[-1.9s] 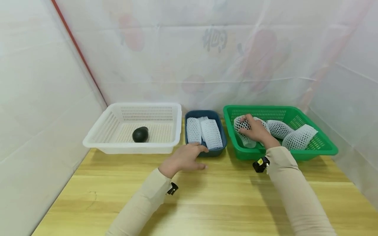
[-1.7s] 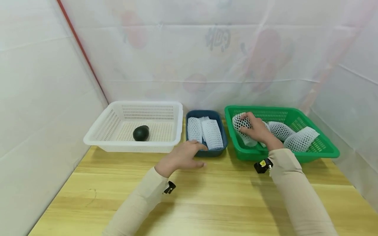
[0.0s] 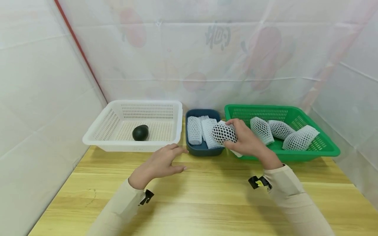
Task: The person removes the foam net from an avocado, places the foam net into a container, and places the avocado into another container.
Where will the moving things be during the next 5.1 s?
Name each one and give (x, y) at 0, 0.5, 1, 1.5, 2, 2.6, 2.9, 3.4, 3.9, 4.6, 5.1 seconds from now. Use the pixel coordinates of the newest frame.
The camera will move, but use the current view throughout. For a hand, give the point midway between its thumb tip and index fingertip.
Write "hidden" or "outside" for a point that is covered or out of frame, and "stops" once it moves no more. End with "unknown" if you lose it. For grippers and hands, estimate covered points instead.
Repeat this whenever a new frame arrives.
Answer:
dark green avocado: (223, 133) (213, 144) (208, 151) (205, 158) (199, 162) (197, 162) (197, 162) (199, 162) stops
white foam net: (224, 135) (216, 146) (211, 152) (207, 159) (202, 163) (199, 163) (199, 162) (201, 163) stops
left hand: (189, 162) (183, 166) (178, 166) (173, 166) (168, 165) (167, 165) (168, 165) (173, 167) (182, 164) (190, 161) (195, 163)
right hand: (229, 133) (222, 144) (220, 153) (216, 161) (209, 165) (204, 164) (205, 163) (212, 162) (219, 167) (219, 167) (218, 164)

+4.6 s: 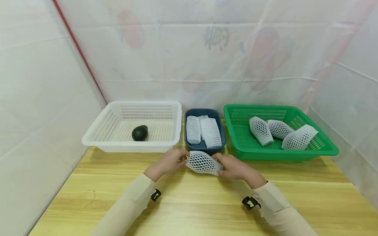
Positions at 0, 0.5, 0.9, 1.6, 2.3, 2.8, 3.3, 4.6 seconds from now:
dark green avocado: (200, 162) (200, 162) (200, 162) (196, 162) (190, 163) stops
right hand: (219, 167) (217, 164) (216, 165) (220, 166) (228, 166) (228, 167) (227, 166) (212, 164)

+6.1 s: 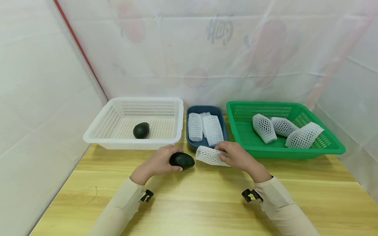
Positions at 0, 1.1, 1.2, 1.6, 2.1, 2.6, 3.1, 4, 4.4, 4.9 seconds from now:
dark green avocado: (182, 161) (171, 160) (170, 160) (166, 157) (164, 156) (164, 156) (160, 148) (153, 135) (150, 132) (158, 134)
white foam net: (211, 156) (208, 133) (207, 132) (204, 126) (205, 131) stops
left hand: (184, 162) (175, 161) (174, 160) (169, 158) (167, 157) (167, 157) (162, 149) (155, 135) (153, 131) (150, 125)
right hand: (220, 155) (216, 128) (216, 126) (214, 122) (212, 126) (213, 132) (204, 139) (190, 146) (185, 147) (181, 145)

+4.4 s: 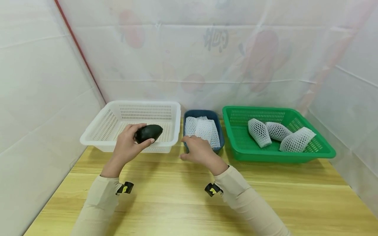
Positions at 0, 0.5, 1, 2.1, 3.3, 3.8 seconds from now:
left hand: (150, 134) (148, 128) (151, 132) (179, 149) (204, 159) (211, 162)
right hand: (182, 149) (178, 148) (180, 149) (205, 146) (233, 138) (243, 136)

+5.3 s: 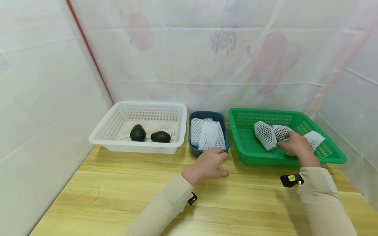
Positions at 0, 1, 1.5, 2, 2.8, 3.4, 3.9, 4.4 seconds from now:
avocado in white foam net: (311, 142) (305, 144) (302, 145) (300, 144) (302, 137) (303, 133) (297, 126) (283, 129)
left hand: (234, 167) (242, 170) (248, 176) (253, 183) (255, 187) (254, 182) (247, 180) (239, 174)

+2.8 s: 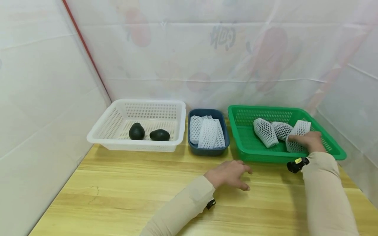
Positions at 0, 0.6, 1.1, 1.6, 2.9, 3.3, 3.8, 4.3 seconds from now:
avocado in white foam net: (302, 135) (303, 130) (297, 123) (283, 127) (256, 136) (248, 141) (236, 146) (223, 153)
left hand: (255, 184) (254, 180) (247, 177) (239, 172) (209, 164) (201, 164) (192, 164) (186, 164)

